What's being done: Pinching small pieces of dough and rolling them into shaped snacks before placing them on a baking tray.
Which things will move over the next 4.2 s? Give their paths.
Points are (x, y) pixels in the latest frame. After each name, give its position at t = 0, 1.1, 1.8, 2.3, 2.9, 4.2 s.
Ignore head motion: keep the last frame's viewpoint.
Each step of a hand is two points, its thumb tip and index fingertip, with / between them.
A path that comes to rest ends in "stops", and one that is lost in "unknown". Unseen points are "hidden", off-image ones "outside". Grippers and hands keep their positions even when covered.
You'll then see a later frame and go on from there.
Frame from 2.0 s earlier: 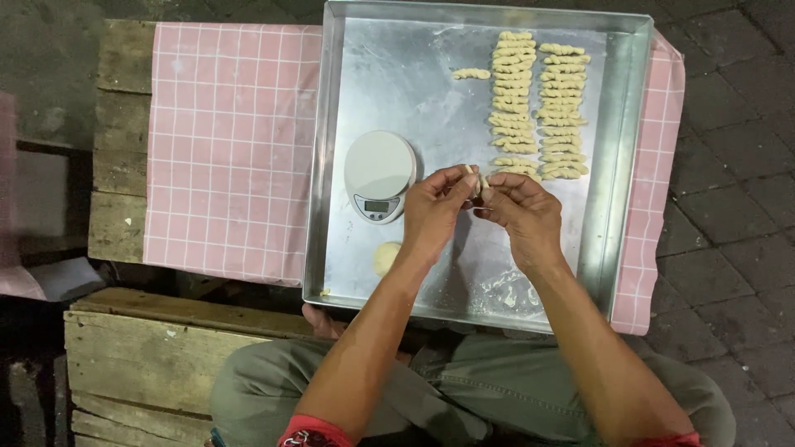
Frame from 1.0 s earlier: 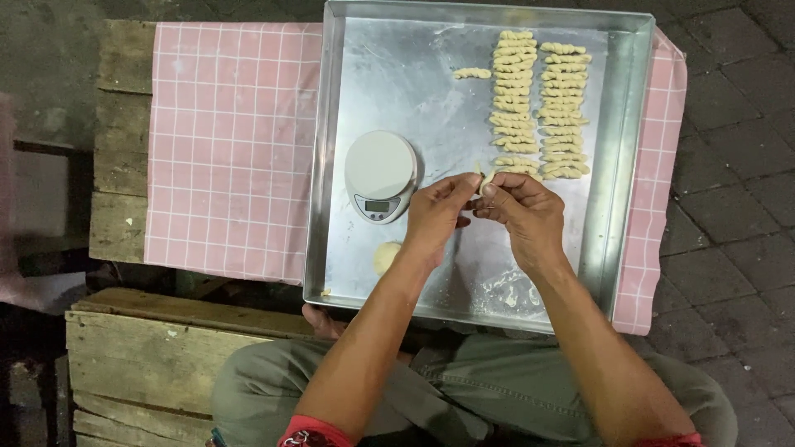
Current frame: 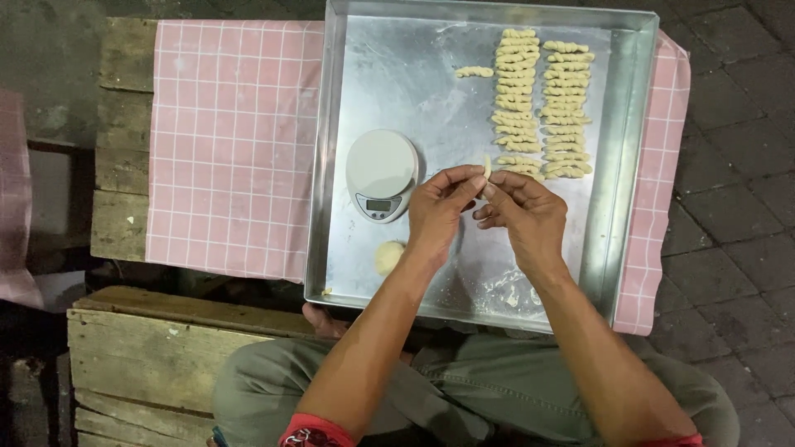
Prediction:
twisted dough strip: (487, 173) (483, 181) (478, 177) (475, 178) (475, 178) (511, 182)
thin toothpick: hidden hidden (489, 184) (497, 198) (496, 200) (436, 186)
left hand: (482, 179)/(477, 171) (479, 174)/(469, 175) (471, 173)/(471, 169) (471, 173)/(464, 163) (474, 171)/(468, 158) (461, 164)/(456, 162)
right hand: (488, 187)/(495, 178) (487, 191)/(490, 175) (482, 193)/(489, 175) (481, 194)/(486, 171) (481, 198)/(486, 169) (513, 184)/(521, 172)

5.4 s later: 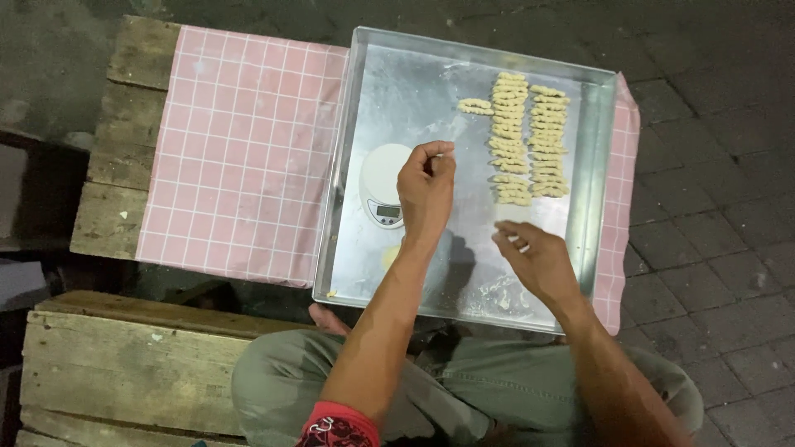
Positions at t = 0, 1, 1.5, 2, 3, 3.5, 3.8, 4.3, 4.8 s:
large dough lump: (393, 257) (393, 257) (393, 257) (393, 257) (421, 254) (435, 252) (443, 251) (458, 249) (435, 243)
left hand: (447, 159)/(453, 151) (260, 446)/outside unknown
right hand: (500, 238)/(500, 224) (525, 253)/(523, 243) (528, 250)/(526, 241) (524, 254)/(521, 245) (489, 261)/(484, 246) (469, 251)/(465, 233) (462, 252)/(460, 230) (462, 250)/(468, 235) (488, 229)/(490, 221)

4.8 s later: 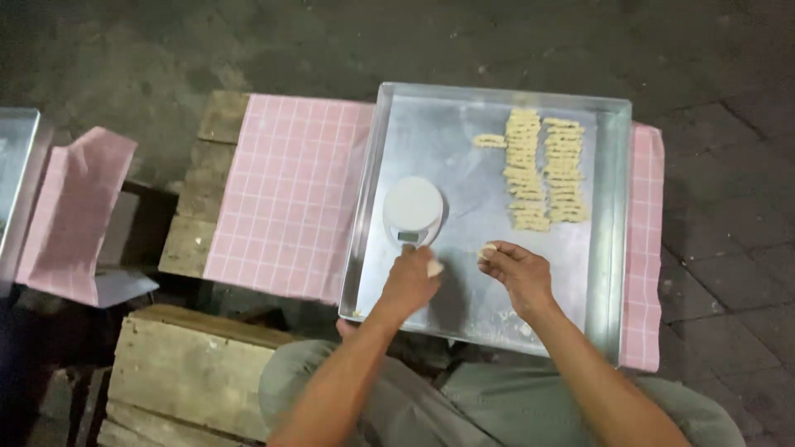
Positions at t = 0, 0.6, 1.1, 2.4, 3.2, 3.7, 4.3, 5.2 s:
large dough lump: (431, 267) (414, 267) stops
small dough ball: (486, 253) (472, 260) (478, 240) (488, 239) (492, 245) (497, 241) (487, 246) (510, 241)
left hand: (435, 281)/(428, 261) (430, 215)/(434, 214) (476, 245)/(479, 239) (485, 240)/(484, 232) (485, 237)/(485, 239) (489, 239)/(484, 228) (498, 249)/(495, 261) (482, 225)/(481, 239)
right hand: (485, 253)/(488, 246) (468, 255)/(471, 248) (478, 250)/(483, 241) (497, 244)/(499, 238) (494, 252)/(501, 234) (500, 249)/(505, 234) (482, 261)/(488, 236) (503, 243)/(509, 237)

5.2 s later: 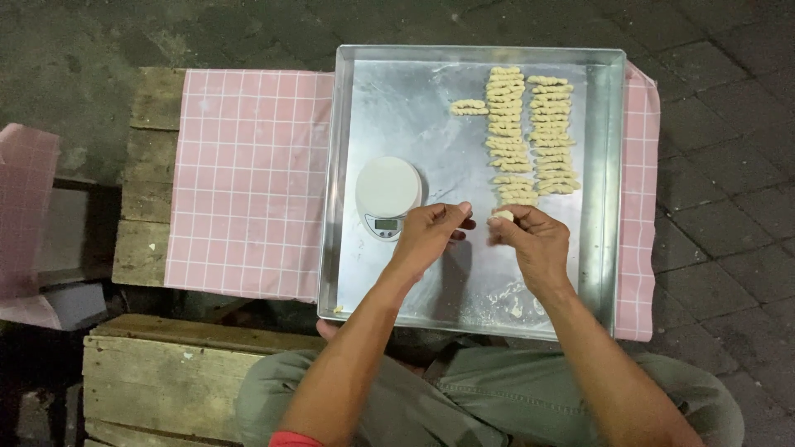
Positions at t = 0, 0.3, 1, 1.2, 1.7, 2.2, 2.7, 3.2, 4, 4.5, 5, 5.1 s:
small dough ball: (502, 216) (502, 213) (504, 212) (506, 215) (508, 215) (505, 221) (499, 220) (497, 221) (490, 220) (476, 223) (379, 197) (377, 196)
left hand: (470, 203)/(469, 217) (467, 205)/(468, 216) (463, 204)/(467, 212) (463, 204)/(467, 212) (461, 205)/(466, 211) (438, 193)/(446, 199) (417, 184)/(425, 184) (431, 192)/(438, 193) (447, 205)/(454, 207) (477, 233)/(479, 214) (372, 200)/(377, 176) (368, 199)/(370, 174)
right hand: (494, 220)/(500, 212) (498, 217)/(496, 199) (502, 214)/(501, 196) (508, 208)/(502, 208) (507, 215)/(510, 205) (511, 209)/(504, 213) (502, 212)/(495, 215) (492, 223)/(496, 209) (489, 224)/(487, 203) (494, 209)/(481, 230) (498, 208)/(480, 220) (498, 208)/(480, 220)

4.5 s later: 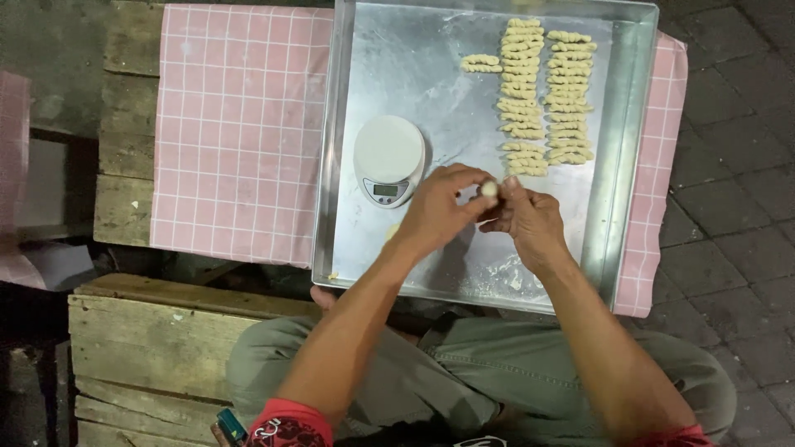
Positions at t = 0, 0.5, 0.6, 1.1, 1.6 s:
small dough ball: (489, 189) (384, 156) (382, 155) (449, 175) (487, 190)
left hand: (490, 199)/(493, 179) (376, 159)/(383, 133) (372, 158)/(374, 130) (448, 177)/(450, 167) (488, 202)/(486, 182)
right hand: (509, 174)/(493, 196) (513, 172)/(491, 185) (513, 173)/(492, 185) (490, 185)/(481, 188) (497, 184)/(489, 196)

